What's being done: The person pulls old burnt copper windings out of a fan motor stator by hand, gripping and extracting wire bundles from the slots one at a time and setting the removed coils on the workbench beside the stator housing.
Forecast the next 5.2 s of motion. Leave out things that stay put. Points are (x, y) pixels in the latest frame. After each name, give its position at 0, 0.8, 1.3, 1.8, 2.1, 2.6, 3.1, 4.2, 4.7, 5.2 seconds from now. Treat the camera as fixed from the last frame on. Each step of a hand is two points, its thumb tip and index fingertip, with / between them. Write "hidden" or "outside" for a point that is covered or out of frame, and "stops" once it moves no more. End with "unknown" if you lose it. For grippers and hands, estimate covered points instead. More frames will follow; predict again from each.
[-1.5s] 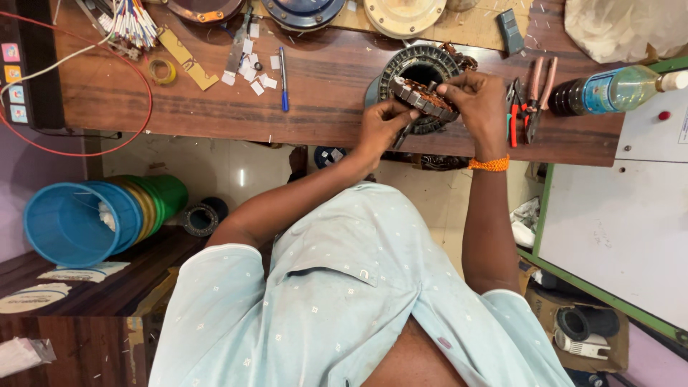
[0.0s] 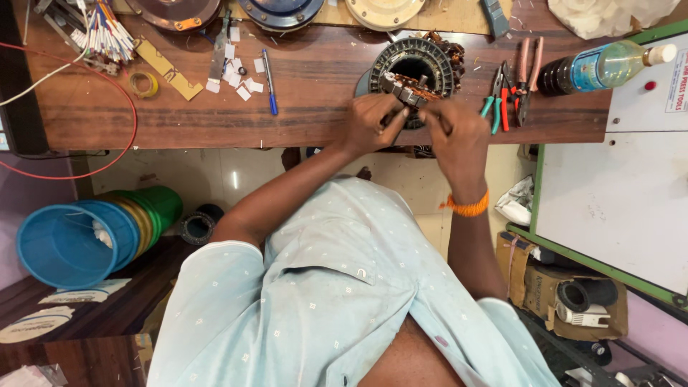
fan stator with copper windings: (412, 94) (415, 99) (413, 100) (407, 75) (404, 76) (396, 71) (416, 79) (411, 81) (399, 76) (411, 83)
left hand: (404, 111)/(398, 112) (405, 110)/(422, 70) (403, 107)/(422, 91) (392, 99)/(416, 88) (398, 102)/(402, 93) (394, 87)/(395, 91) (407, 96)/(411, 59) (409, 112)/(413, 109) (395, 97)/(398, 91) (405, 95)/(418, 52)
right hand: (424, 114)/(428, 109) (432, 107)/(433, 105) (409, 114)/(414, 112) (402, 98)/(404, 94) (413, 131)/(418, 126) (406, 53)/(410, 51) (435, 61)/(435, 59) (429, 122)/(433, 115) (409, 65)/(412, 58) (434, 72)/(435, 70)

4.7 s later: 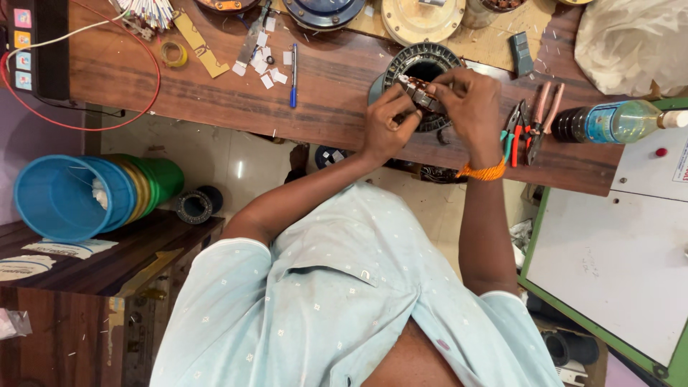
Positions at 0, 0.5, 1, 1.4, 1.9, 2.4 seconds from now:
fan stator with copper windings: (421, 95) (431, 104) (432, 103) (431, 100) (422, 93) (433, 107)
left hand: (414, 113)/(418, 109) (424, 114)/(443, 75) (424, 117)/(439, 114) (423, 120)/(418, 116) (418, 111)/(409, 114) (421, 115)/(438, 77)
right hand: (432, 87)/(437, 81) (456, 98)/(457, 96) (427, 122)/(432, 123) (431, 144)/(437, 140) (436, 76)/(441, 75) (459, 107)/(462, 106)

